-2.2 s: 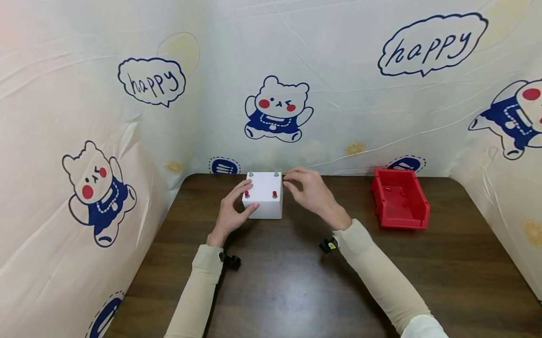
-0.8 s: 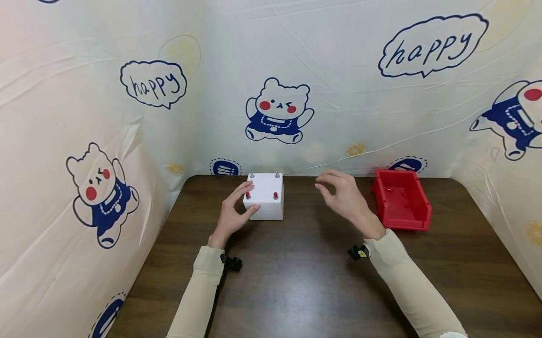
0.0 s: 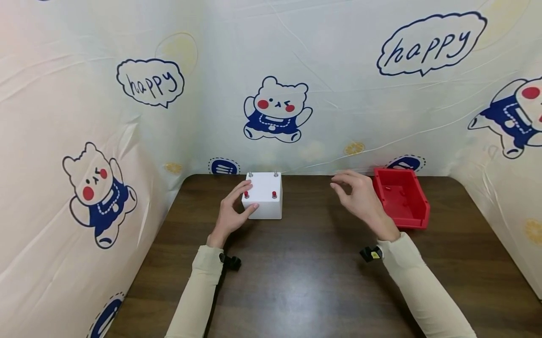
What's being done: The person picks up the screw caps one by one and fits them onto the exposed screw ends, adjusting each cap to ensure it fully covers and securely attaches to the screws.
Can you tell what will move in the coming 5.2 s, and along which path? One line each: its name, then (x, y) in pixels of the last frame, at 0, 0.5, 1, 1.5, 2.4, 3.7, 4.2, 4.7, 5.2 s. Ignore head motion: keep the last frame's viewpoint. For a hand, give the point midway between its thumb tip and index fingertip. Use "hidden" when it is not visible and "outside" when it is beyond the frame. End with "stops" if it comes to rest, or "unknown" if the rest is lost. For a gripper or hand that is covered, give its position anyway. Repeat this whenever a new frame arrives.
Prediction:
right hand: (324, 183) (329, 184) (339, 184) (348, 185) (362, 187) (372, 191) (376, 191) (378, 191) (380, 193)

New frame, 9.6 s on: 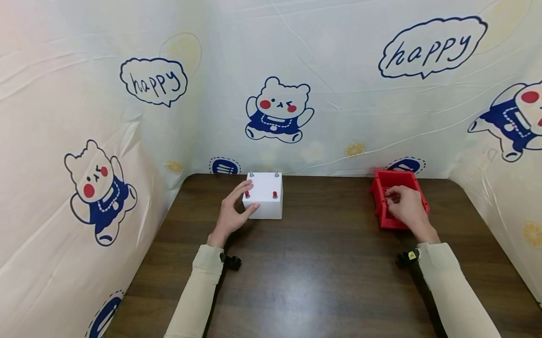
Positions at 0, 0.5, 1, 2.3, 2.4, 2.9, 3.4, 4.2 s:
small red screw cap: (386, 194) (386, 192) (384, 191) (375, 184) (374, 184) (370, 183) (364, 182) (355, 180)
right hand: (380, 198) (381, 193) (380, 191) (370, 184) (369, 184) (364, 183) (358, 182) (348, 181)

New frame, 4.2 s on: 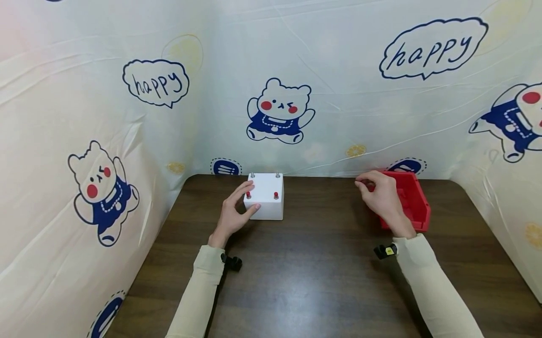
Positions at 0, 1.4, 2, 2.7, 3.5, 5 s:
small red screw cap: (356, 180) (344, 177) (338, 176) (332, 174) (321, 170) (305, 166)
right hand: (349, 181) (336, 178) (330, 176) (323, 174) (313, 170) (297, 166)

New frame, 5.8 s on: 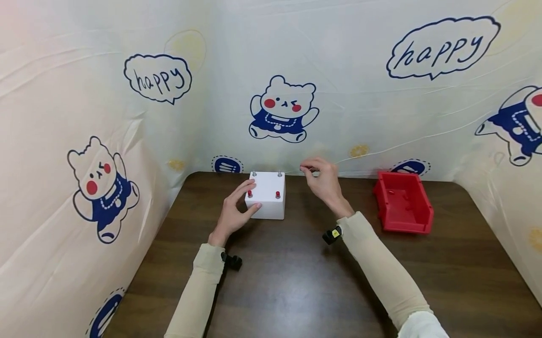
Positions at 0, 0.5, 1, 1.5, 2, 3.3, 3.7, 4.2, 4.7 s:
small red screw cap: (302, 167) (299, 167) (294, 166) (290, 166) (286, 166) (282, 169) stops
right hand: (292, 167) (290, 166) (285, 165) (280, 165) (277, 165) (274, 168) stops

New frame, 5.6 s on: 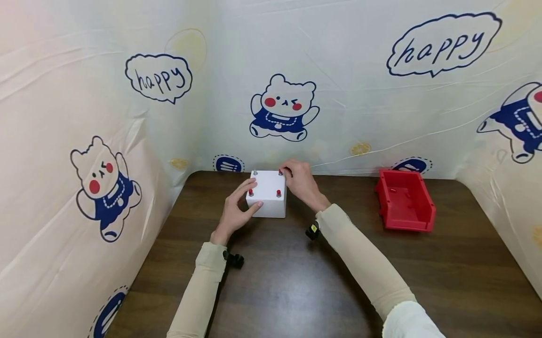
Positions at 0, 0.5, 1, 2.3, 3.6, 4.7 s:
right hand: (273, 170) (273, 171) (273, 172) (290, 180) (324, 185) (341, 186)

